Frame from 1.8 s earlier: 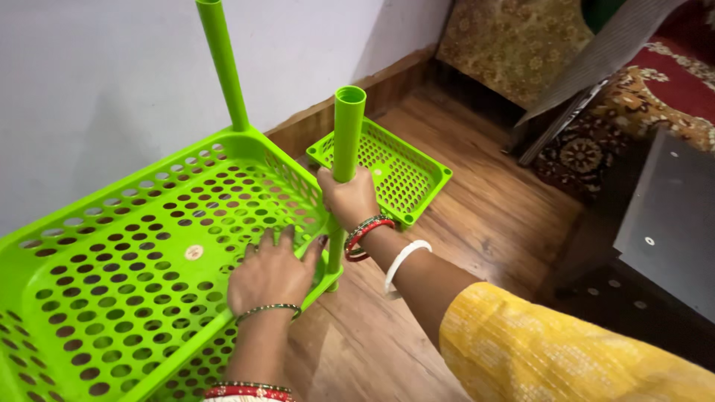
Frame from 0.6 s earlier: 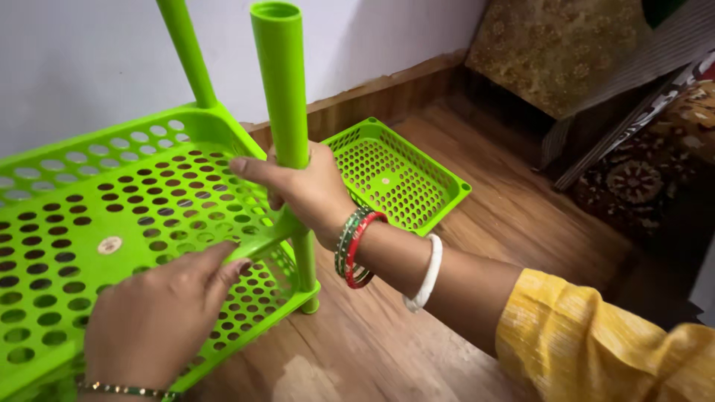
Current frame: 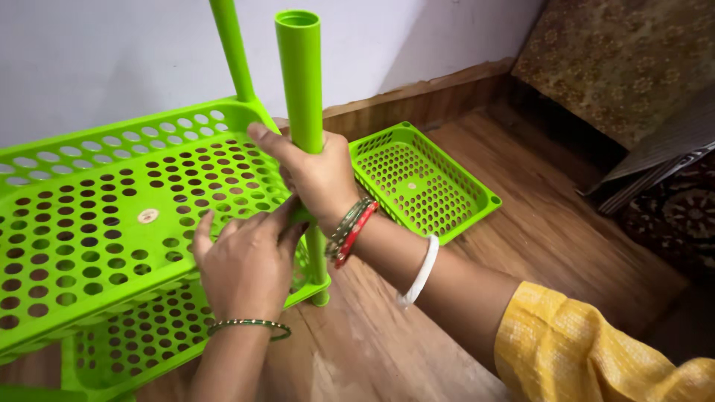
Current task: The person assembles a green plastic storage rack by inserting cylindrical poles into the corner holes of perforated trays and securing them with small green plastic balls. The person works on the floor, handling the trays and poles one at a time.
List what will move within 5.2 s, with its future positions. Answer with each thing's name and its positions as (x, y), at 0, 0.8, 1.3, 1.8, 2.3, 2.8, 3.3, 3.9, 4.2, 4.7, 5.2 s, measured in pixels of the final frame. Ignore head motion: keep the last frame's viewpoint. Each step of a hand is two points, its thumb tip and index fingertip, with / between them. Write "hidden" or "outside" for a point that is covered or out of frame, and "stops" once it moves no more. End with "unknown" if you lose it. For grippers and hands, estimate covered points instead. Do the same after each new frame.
green plastic pole: (304, 115) (297, 114) stops
left hand: (298, 222)/(297, 203) (288, 224)/(289, 208) (288, 226)/(285, 214) (294, 232)/(287, 219) (287, 228)/(288, 209) (288, 232)/(285, 212) (288, 232)/(285, 207) stops
right hand: (255, 129)/(279, 161) (255, 139)/(259, 139) (248, 156)/(273, 172) (260, 176)/(285, 177) (245, 168)/(275, 171) (256, 181)/(273, 182) (292, 194)/(296, 146) (274, 199)/(285, 117) (290, 199)/(278, 132) (277, 200)/(282, 119) (299, 200)/(271, 150)

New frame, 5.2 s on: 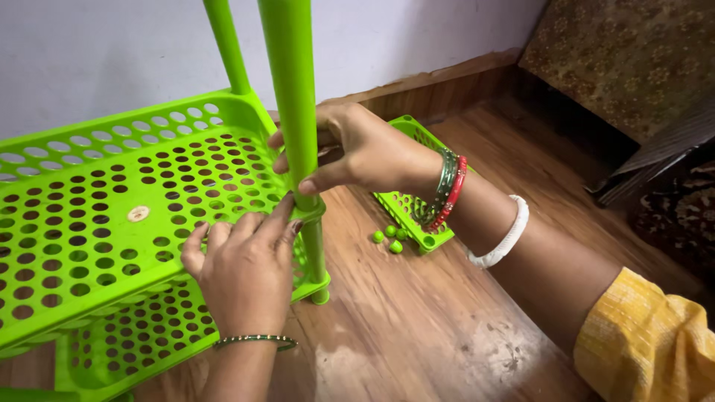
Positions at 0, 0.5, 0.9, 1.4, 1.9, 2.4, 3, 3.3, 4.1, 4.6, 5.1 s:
right hand: (304, 195)/(272, 142) (270, 175)/(284, 113) (298, 187)/(268, 115) (299, 186)/(293, 141) (284, 192)/(289, 115) (289, 188)/(268, 152) (303, 190)/(293, 142) (290, 200)/(290, 119) (284, 203)/(286, 122) (300, 202)/(273, 137) (301, 205)/(286, 139)

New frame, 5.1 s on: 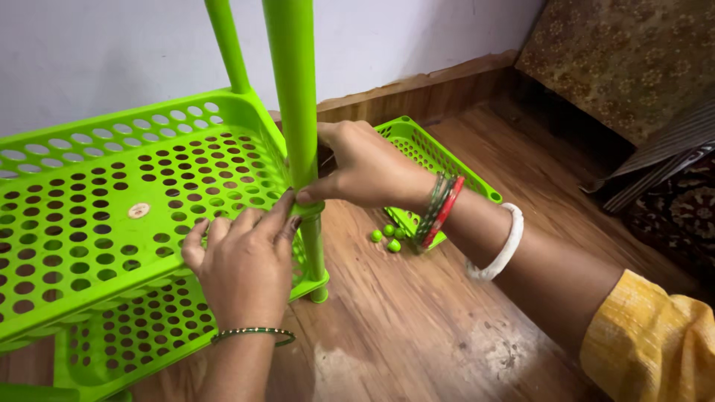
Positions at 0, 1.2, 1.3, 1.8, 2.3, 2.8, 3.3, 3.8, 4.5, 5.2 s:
green plastic pole: (297, 98) (300, 99) (301, 99) (300, 99) (300, 100) (298, 99) (293, 96) (305, 97) (303, 97) (315, 95)
left hand: (291, 225)/(290, 199) (289, 227)/(288, 202) (291, 227)/(290, 198) (290, 227)/(288, 206) (289, 226)/(288, 203) (286, 226)/(284, 216) (283, 228)/(285, 200) stops
right hand: (301, 201)/(287, 135) (295, 202)/(295, 158) (303, 201)/(296, 171) (295, 200)/(286, 130) (292, 197)/(288, 117) (292, 209)/(289, 122) (294, 207)/(283, 143) (301, 197)/(278, 149) (303, 192)/(278, 120) (306, 164)/(294, 123)

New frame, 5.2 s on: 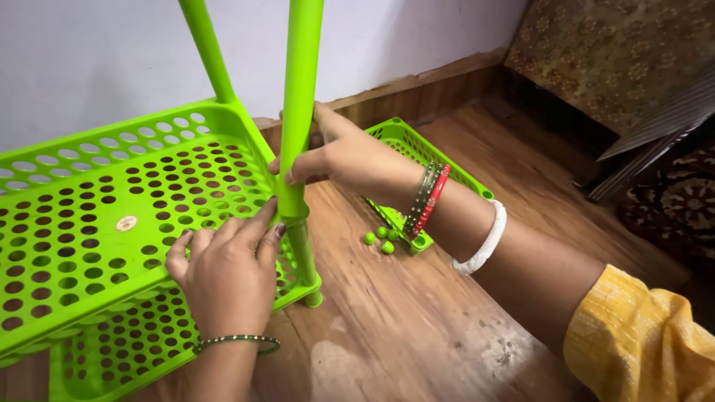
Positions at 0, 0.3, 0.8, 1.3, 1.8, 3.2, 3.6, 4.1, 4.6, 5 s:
green plastic pole: (298, 103) (296, 108) (270, 158) (283, 149) (339, 119) (392, 195) (394, 199) (394, 199) (396, 197) (398, 192)
left hand: (274, 232)/(273, 203) (256, 215)/(257, 188) (205, 195)/(232, 173) (195, 181)/(254, 164) (258, 146)/(281, 146) (351, 163)/(342, 179) (356, 162)/(349, 179) (363, 154)/(352, 166) (405, 155)/(367, 126) (254, 219)/(218, 189)
right hand: (291, 171)/(280, 130) (291, 158)/(275, 126) (282, 198)/(264, 171) (292, 185)/(273, 160) (345, 140)/(326, 126) (401, 215)/(409, 198) (406, 222)/(411, 201) (398, 208)/(402, 197) (324, 136)/(321, 143) (256, 178)/(272, 142)

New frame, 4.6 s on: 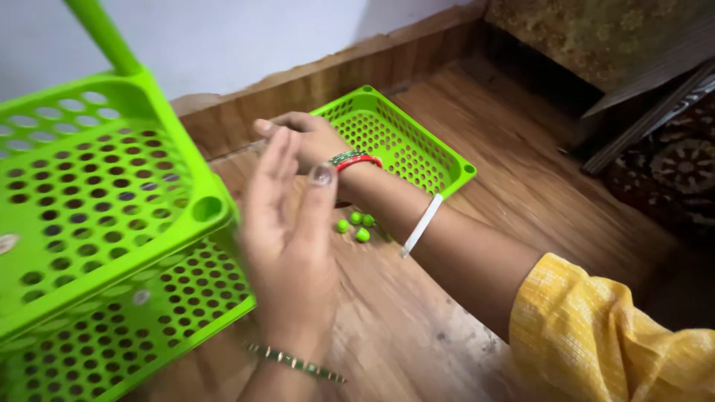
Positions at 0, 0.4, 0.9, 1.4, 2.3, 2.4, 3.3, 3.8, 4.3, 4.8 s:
green plastic pole: (358, 191) (336, 205) stops
green plastic pole: (98, 22) (98, 22) (98, 22) (98, 22) (98, 22) (98, 22) (157, 89) (147, 111) (148, 132) (161, 123)
green plastic storage rack: (95, 234) outside outside (19, 259) outside outside outside outside outside outside
left hand: (322, 174)/(283, 128) (129, 261)/(65, 229) (108, 276)/outside (69, 284)/outside (225, 297)/(194, 239) (222, 299)/(202, 242) (227, 282)/(199, 267) (223, 283)/(195, 277) (249, 279)/(225, 246) (242, 280)/(225, 225)
right hand: (262, 126)/(267, 131) (162, 190)/(195, 137) (215, 189)/(218, 166) (203, 261)/(226, 216) (200, 181)/(230, 151) (208, 179)/(250, 144) (152, 222)/(186, 192) (111, 182)/(177, 204) (155, 242)/(211, 218) (133, 208)/(198, 213)

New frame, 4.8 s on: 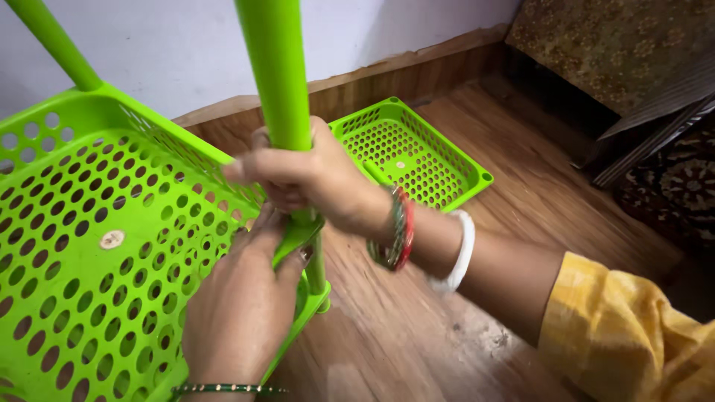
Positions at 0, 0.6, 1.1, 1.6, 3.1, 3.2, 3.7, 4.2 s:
green plastic pole: (284, 92) (304, 95) (317, 97) (312, 101) (306, 118) (305, 117) (304, 120) (316, 125)
green plastic storage rack: (125, 248) (137, 242) (139, 242) (138, 244) (141, 247) stops
right hand: (236, 168)/(285, 179) (225, 134)/(269, 171) (242, 173)/(289, 175) (242, 178)/(282, 184) (227, 138)/(254, 163) (220, 137)/(252, 168) (217, 126)/(237, 118) (216, 143)/(271, 154)

